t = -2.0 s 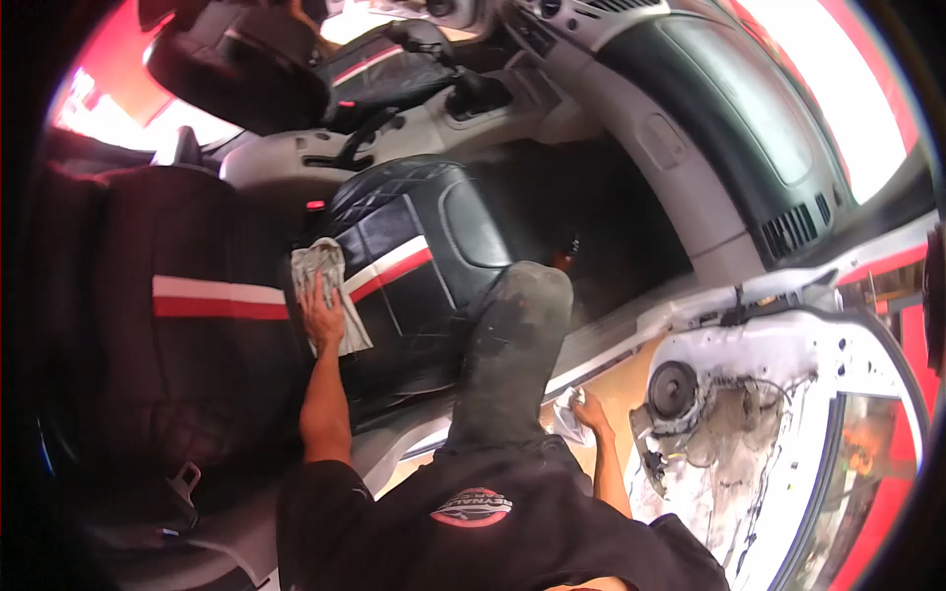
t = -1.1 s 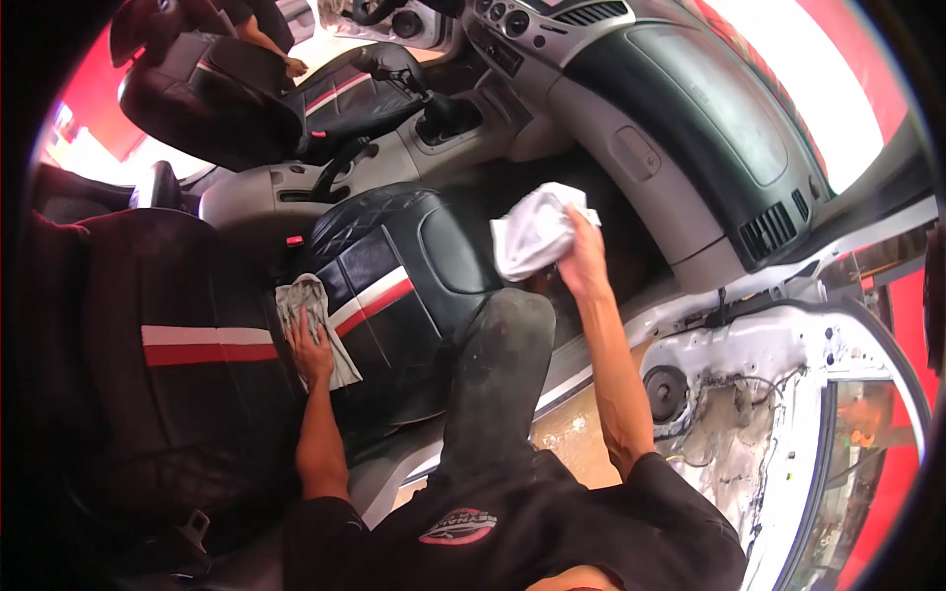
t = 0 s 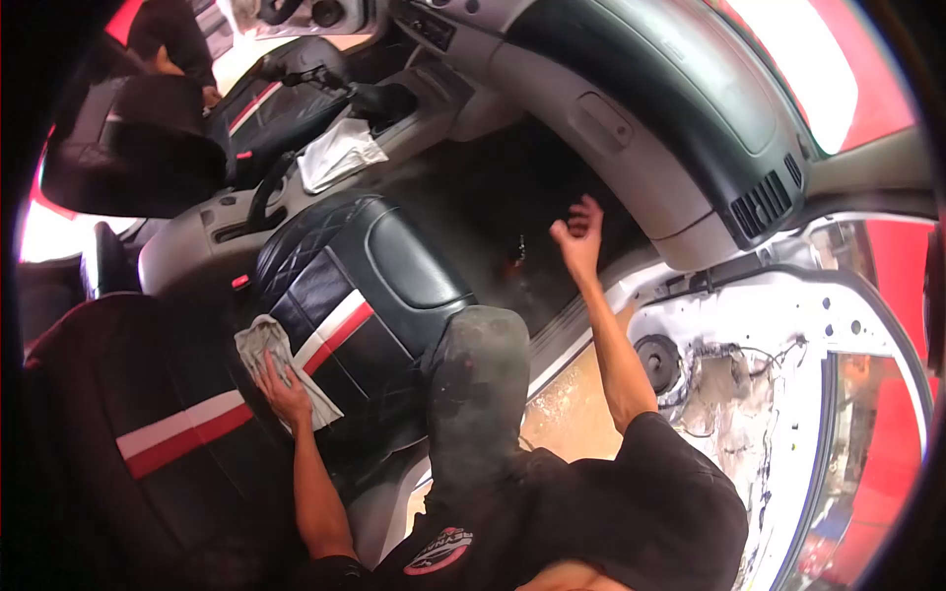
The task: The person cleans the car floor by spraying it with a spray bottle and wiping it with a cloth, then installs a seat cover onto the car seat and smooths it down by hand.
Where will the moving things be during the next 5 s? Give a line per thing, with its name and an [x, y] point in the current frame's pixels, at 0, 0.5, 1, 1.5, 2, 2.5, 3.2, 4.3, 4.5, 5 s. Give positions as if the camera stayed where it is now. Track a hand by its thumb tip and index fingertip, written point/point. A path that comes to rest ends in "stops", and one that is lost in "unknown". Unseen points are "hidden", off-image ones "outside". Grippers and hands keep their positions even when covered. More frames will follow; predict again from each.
amber spray bottle: [517, 259] [511, 247] [532, 298] [545, 299] [585, 296] [570, 349] [541, 385] [513, 301] [509, 280] [493, 240]
right hand: [549, 225]/[584, 198] [500, 237]/[513, 216] [554, 256]/[546, 254] [571, 248]/[561, 260] [623, 257]/[610, 267] [577, 302]/[574, 316] [534, 368]/[533, 375] [501, 277]/[505, 299] [494, 254]/[497, 278] [479, 215]/[478, 237]

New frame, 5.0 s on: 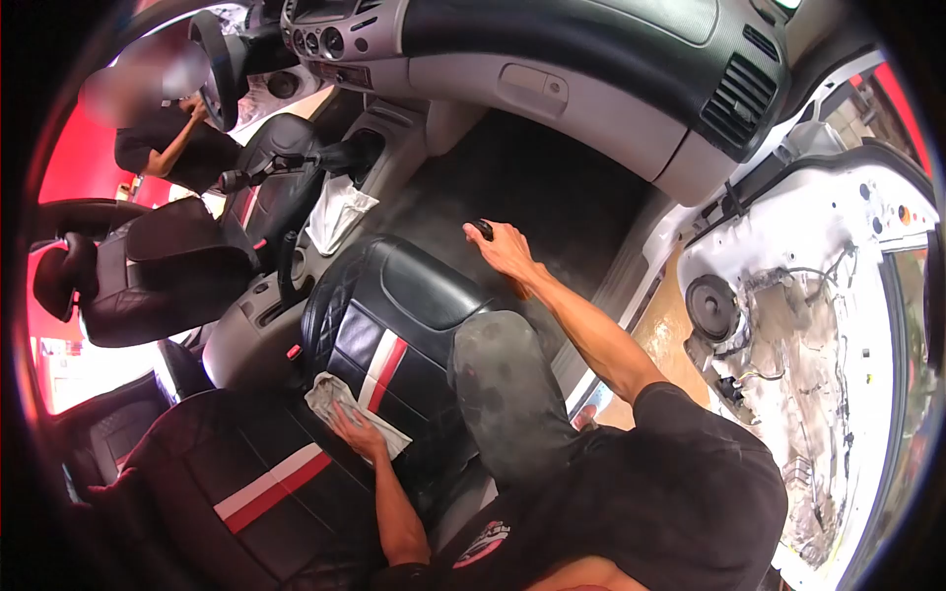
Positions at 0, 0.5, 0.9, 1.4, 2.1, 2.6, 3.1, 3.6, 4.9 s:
amber spray bottle: [491, 242] [496, 253] [505, 249] [532, 250] [577, 290] [603, 254] [603, 226] [613, 262] [609, 345]
right hand: [467, 225]/[478, 243] [455, 200]/[465, 219] [473, 193]/[482, 215] [510, 192]/[519, 208] [568, 243]/[568, 227] [593, 231]/[597, 223] [594, 204]/[605, 201] [616, 219]/[631, 219] [601, 331]/[615, 330]

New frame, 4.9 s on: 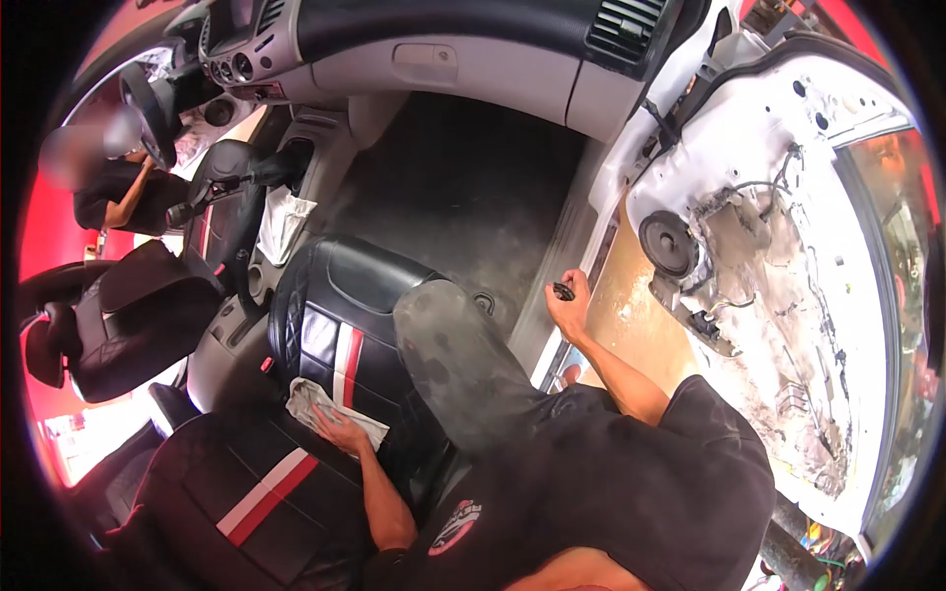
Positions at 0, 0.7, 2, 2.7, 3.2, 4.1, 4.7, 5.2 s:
amber spray bottle: [563, 298] [567, 309] [570, 242] [538, 263] [550, 270] [547, 282] [562, 262] [475, 206]
right hand: [552, 285]/[566, 283] [559, 298]/[572, 299] [565, 218]/[578, 223] [524, 244]/[540, 251] [538, 253]/[552, 260] [531, 264]/[546, 273] [532, 249]/[552, 264] [446, 192]/[467, 199]

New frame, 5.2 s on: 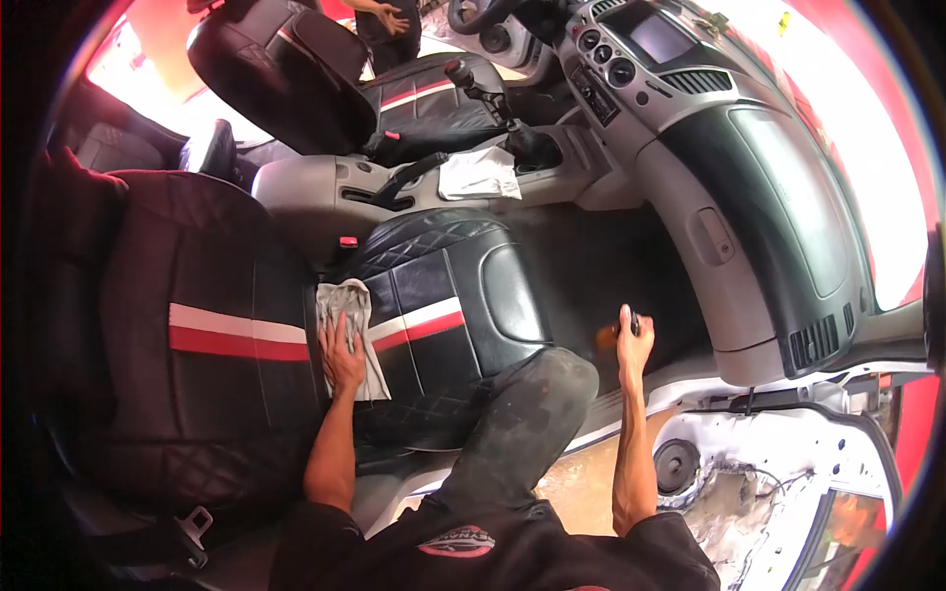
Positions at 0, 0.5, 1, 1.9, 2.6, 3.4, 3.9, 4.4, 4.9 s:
grey stained cloth: [347, 332] [347, 332] [348, 330] [422, 283] [638, 311] [651, 331] [626, 316] [551, 293] [565, 340]
amber spray bottle: [616, 332] [495, 188] [456, 154] [437, 156] stops
left hand: [356, 336]/[343, 311] [354, 336]/[342, 311] [355, 336]/[341, 310] [437, 304]/[442, 270] [637, 312]/[646, 295] [604, 269]/[604, 262] [606, 274]/[606, 268] stops
right hand: [622, 309]/[623, 326] [523, 170]/[511, 183] [460, 135]/[452, 143] [610, 367]/[602, 365] [654, 317]/[644, 293] [632, 327]/[648, 318] [599, 324]/[617, 308] [533, 314]/[531, 303] [557, 343]/[555, 324]

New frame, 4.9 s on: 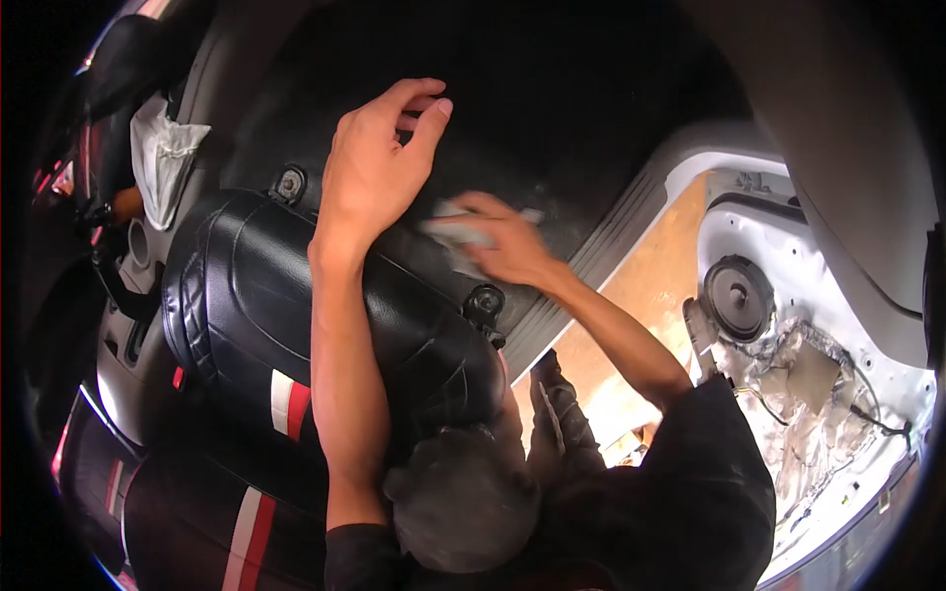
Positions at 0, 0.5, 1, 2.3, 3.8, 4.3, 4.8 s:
grey stained cloth: [473, 233] [493, 272] [372, 151] [288, 63] [451, 18] [398, 30] [357, 80]
left hand: [445, 103]/[438, 86] [450, 115]/[447, 94] [457, 124]/[447, 100] [446, 99]/[442, 81] [478, 121]/[474, 98] stops
right hand: [464, 246]/[438, 223] [505, 312]/[477, 302] [381, 205]/[366, 176] [279, 100]/[269, 68] [428, 29]/[442, 14] [407, 37]/[422, 12] [354, 111]/[348, 86]

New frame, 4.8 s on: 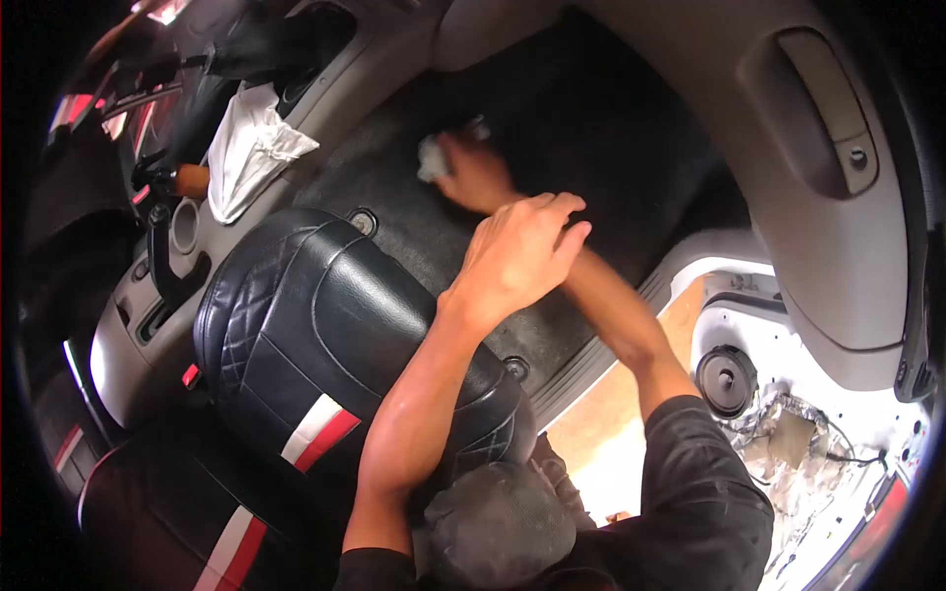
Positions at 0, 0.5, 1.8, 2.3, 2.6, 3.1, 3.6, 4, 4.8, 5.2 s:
grey stained cloth: [448, 151] [628, 354] [564, 185] [545, 105] [541, 94] [551, 93] [514, 133] [595, 135] [668, 129] [696, 128]
left hand: [579, 224]/[573, 203] [576, 213]/[574, 193] [556, 214]/[552, 198] [544, 212]/[538, 194] [545, 223]/[537, 202] [546, 229]/[536, 210] [545, 228]/[536, 206] [548, 227]/[541, 206] [358, 193]/[350, 184] [357, 175]/[349, 166]
right hand: [440, 178]/[437, 154] [583, 322]/[575, 306] [567, 169]/[571, 153] [550, 94]/[550, 84] [527, 83]/[547, 76] [533, 108]/[541, 85] [503, 155]/[511, 144] [602, 154]/[609, 139] [675, 163]/[683, 151] [684, 158]/[696, 141]

